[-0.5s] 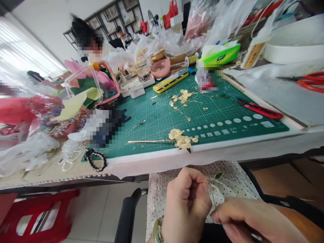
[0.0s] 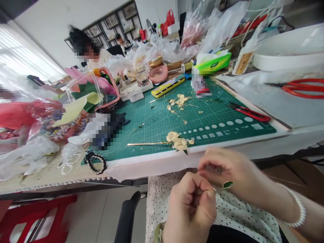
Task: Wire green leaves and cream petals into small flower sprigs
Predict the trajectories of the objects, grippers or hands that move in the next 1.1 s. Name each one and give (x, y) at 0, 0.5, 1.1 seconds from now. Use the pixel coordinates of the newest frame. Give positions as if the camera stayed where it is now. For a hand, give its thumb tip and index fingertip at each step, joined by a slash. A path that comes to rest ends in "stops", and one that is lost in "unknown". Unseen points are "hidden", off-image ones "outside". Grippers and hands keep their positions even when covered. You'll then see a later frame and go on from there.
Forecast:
green leaf on thin wire: (227, 184) (204, 170) (216, 173)
left hand: (216, 187)/(209, 198) (187, 181)/(196, 182) (216, 179)/(205, 190)
right hand: (195, 169)/(202, 175) (232, 190)/(218, 175) (213, 173)/(216, 189)

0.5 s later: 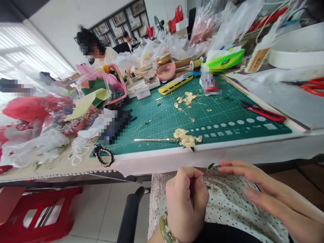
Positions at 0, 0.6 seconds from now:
green leaf on thin wire: (211, 167) (224, 169)
left hand: (193, 177)/(202, 177) (224, 174)/(212, 186)
right hand: (238, 188)/(224, 173) (221, 169)/(224, 184)

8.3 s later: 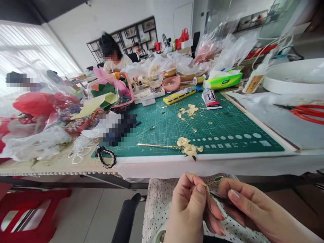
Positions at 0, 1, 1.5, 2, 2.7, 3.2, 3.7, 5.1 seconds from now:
green leaf on thin wire: (217, 180) (235, 199) (217, 184) hidden hidden hidden hidden (223, 206)
red and black thread snips: (223, 198) (225, 200) (247, 160) (263, 130) stops
left hand: (203, 178)/(202, 188) (212, 182)/(209, 194) (196, 175)/(197, 185) (231, 203)/(220, 188) (247, 219)/(226, 189) outside (202, 178)/(202, 177) (218, 192)/(218, 201)
right hand: (223, 188)/(223, 209) (220, 185)/(230, 204) unknown

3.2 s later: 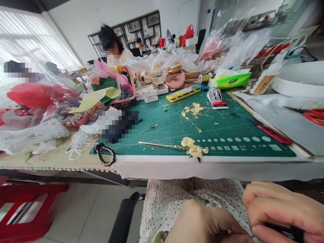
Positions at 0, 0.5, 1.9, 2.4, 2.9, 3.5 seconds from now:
cream flower sprig on gold stick: (191, 147) (191, 147) (191, 147) (191, 147) (193, 153) (198, 160)
left hand: outside (212, 183)/(208, 181) (228, 200)/(226, 207) (209, 195)/(211, 211) (175, 146)/(179, 149) (174, 149)/(181, 153)

